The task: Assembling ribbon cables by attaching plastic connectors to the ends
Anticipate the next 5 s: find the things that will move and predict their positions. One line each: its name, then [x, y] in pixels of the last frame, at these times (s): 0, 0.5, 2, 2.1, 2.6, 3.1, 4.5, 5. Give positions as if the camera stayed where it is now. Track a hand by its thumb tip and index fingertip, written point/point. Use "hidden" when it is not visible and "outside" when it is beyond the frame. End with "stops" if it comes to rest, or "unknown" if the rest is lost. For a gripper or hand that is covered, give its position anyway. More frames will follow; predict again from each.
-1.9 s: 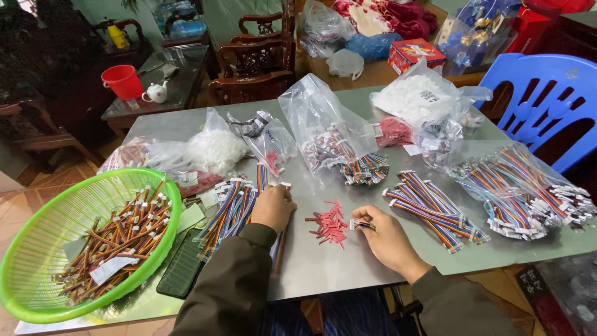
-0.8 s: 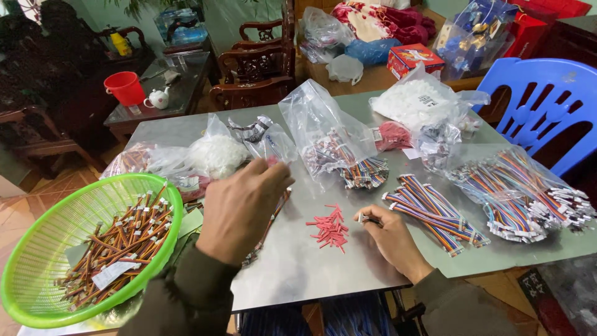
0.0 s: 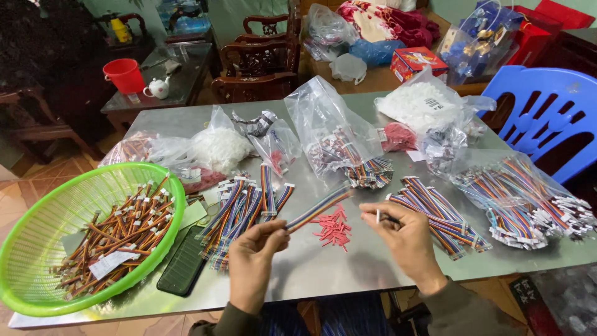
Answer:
rainbow ribbon cable: [315, 211] [345, 232] [349, 231] [347, 230] [401, 210] [416, 229] stops
rainbow ribbon cable: [279, 204] [279, 204] [279, 204] [279, 204] [279, 204] [299, 194] [339, 236] [332, 232]
short black wire with white connector: [386, 217] [349, 248] hidden hidden hidden [356, 236] [347, 249] [332, 262]
left hand: [285, 234]/[285, 223] [311, 248]/[312, 234] [319, 250]/[320, 243] [314, 248]/[314, 241] [307, 221]/[290, 200] [301, 202]/[294, 190] [314, 248]/[315, 239] [315, 248]/[316, 237]
right hand: [363, 218]/[360, 209] [328, 247]/[325, 224] [324, 254]/[332, 260] [320, 250]/[331, 258] [396, 220]/[402, 195] [342, 252]/[348, 241] [329, 251]/[326, 229] [323, 258]/[316, 240]

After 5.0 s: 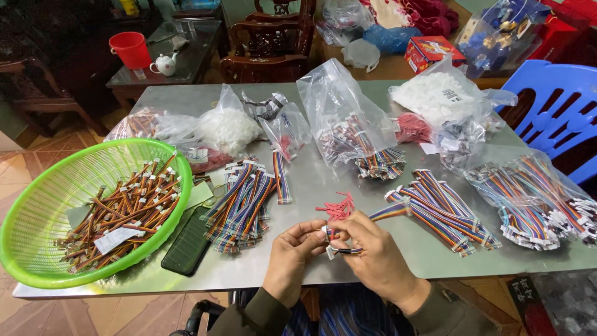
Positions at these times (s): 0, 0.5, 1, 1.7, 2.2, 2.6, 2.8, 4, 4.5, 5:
rainbow ribbon cable: [371, 218] [357, 223] [355, 212] [343, 207] [347, 203] [354, 210] [361, 212] [364, 216] stops
short black wire with white connector: [342, 250] [336, 243] [343, 237] [348, 229] [354, 235] [344, 242] [339, 247] [344, 227] [341, 231] [339, 235]
left hand: [324, 234]/[325, 224] [323, 233]/[327, 223] [319, 230]/[319, 222] [311, 227]/[311, 220] [310, 227]/[310, 221] [318, 231]/[317, 222] [322, 234]/[321, 224] [320, 232]/[322, 225] [331, 239]/[329, 231] [322, 235]/[323, 226]
right hand: [333, 245]/[328, 227] [331, 244]/[320, 222] [324, 245]/[329, 219] [344, 225]/[341, 226] [337, 235]/[332, 223] [337, 240]/[330, 217] [332, 243]/[324, 224] [330, 247]/[332, 225] [337, 239]/[345, 249] [330, 239]/[339, 237]

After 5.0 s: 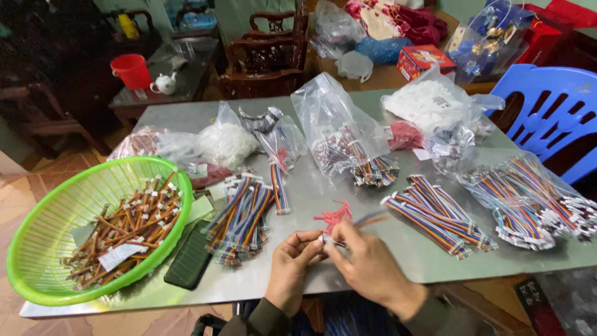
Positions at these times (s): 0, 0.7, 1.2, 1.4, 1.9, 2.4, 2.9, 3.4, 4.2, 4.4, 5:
rainbow ribbon cable: [356, 225] [427, 225] stops
rainbow ribbon cable: [279, 188] [279, 188] [289, 172] [305, 168] [318, 204] [318, 201] [333, 217] [356, 225] [355, 229] [362, 226] [362, 227]
short black wire with white connector: [336, 243] [381, 213] [376, 219] [372, 222] [376, 219] [371, 222] [360, 230] [361, 237] [336, 250] [350, 239] [345, 243]
left hand: [320, 243]/[321, 234] [304, 217]/[292, 212] [295, 179]/[293, 171] [301, 172]/[306, 163] [290, 197]/[296, 185] [288, 222]/[287, 211] [298, 228]/[296, 221] [320, 238]/[321, 230] [323, 242]/[327, 233] [324, 242]/[327, 232] [329, 244]/[329, 235]
right hand: [327, 247]/[336, 245] [373, 218]/[372, 219] [366, 227]/[366, 223] [361, 232]/[363, 228] [364, 228]/[367, 226] [373, 230]/[357, 213] [359, 233]/[348, 228] [341, 240]/[335, 231] [333, 253]/[320, 228] [340, 239]/[347, 250] [337, 241]/[353, 255]

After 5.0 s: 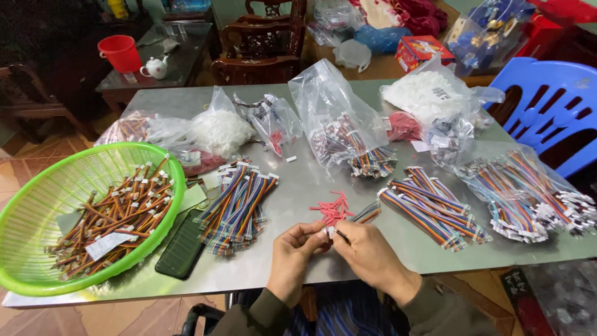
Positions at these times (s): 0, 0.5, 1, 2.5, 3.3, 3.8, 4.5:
rainbow ribbon cable: [359, 218] [358, 216] [416, 197] [416, 218] stops
rainbow ribbon cable: hidden hidden [252, 176] [305, 223] [323, 196] [351, 212] [352, 212]
short black wire with white connector: [340, 234] [333, 237] hidden [370, 211] [367, 206] [353, 225] [350, 227]
left hand: [324, 235]/[325, 226] [324, 233]/[322, 226] [271, 201]/[262, 182] [271, 209]/[282, 195] [283, 206]/[281, 198] [314, 223]/[315, 214] [313, 223]/[317, 214]
right hand: [333, 232]/[349, 246] [331, 239]/[338, 246] [405, 209]/[411, 192] [363, 217]/[361, 212] [365, 209]/[358, 202] [343, 230]/[329, 214] [338, 230]/[331, 208]

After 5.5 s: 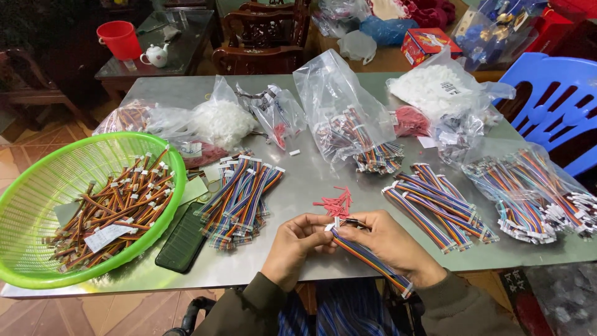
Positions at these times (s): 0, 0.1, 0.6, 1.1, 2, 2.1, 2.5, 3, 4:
rainbow ribbon cable: [370, 259] [370, 260] [370, 267] [371, 268] [371, 268] [371, 267] [370, 266] [359, 251] [368, 268]
short black wire with white connector: [352, 222] [351, 222] [349, 227] [349, 231] [346, 229] [346, 228] [347, 227] [371, 203] [378, 216]
left hand: [332, 234]/[332, 222] [330, 234]/[331, 222] [332, 236]/[331, 225] [333, 237]/[331, 227] [332, 236]/[332, 225] [332, 235]/[332, 225] [328, 232]/[330, 225] [312, 234]/[319, 219] [311, 236]/[321, 228]
right hand: [337, 230]/[327, 232] [337, 229]/[328, 233] [337, 236]/[325, 235] [337, 237]/[333, 246] [336, 241]/[321, 235] [338, 241]/[324, 237] [336, 240]/[324, 234] [369, 205]/[360, 203] [334, 248]/[345, 253]

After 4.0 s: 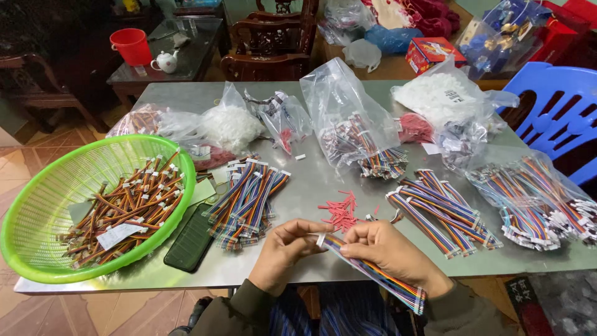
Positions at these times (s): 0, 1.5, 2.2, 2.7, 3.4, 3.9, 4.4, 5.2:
left hand: [317, 239]/[326, 230] [324, 241]/[326, 232] [326, 242]/[328, 235] [323, 239]/[324, 233] [329, 244]/[323, 235] [329, 246]/[324, 234] [330, 246]/[324, 238] [323, 238]/[326, 234]
right hand: [339, 250]/[350, 256] [333, 249]/[345, 255] [332, 248]/[337, 255] [332, 245]/[341, 252] [331, 248]/[345, 256] [329, 252]/[329, 256] [332, 250]/[335, 255] [332, 248]/[341, 256]

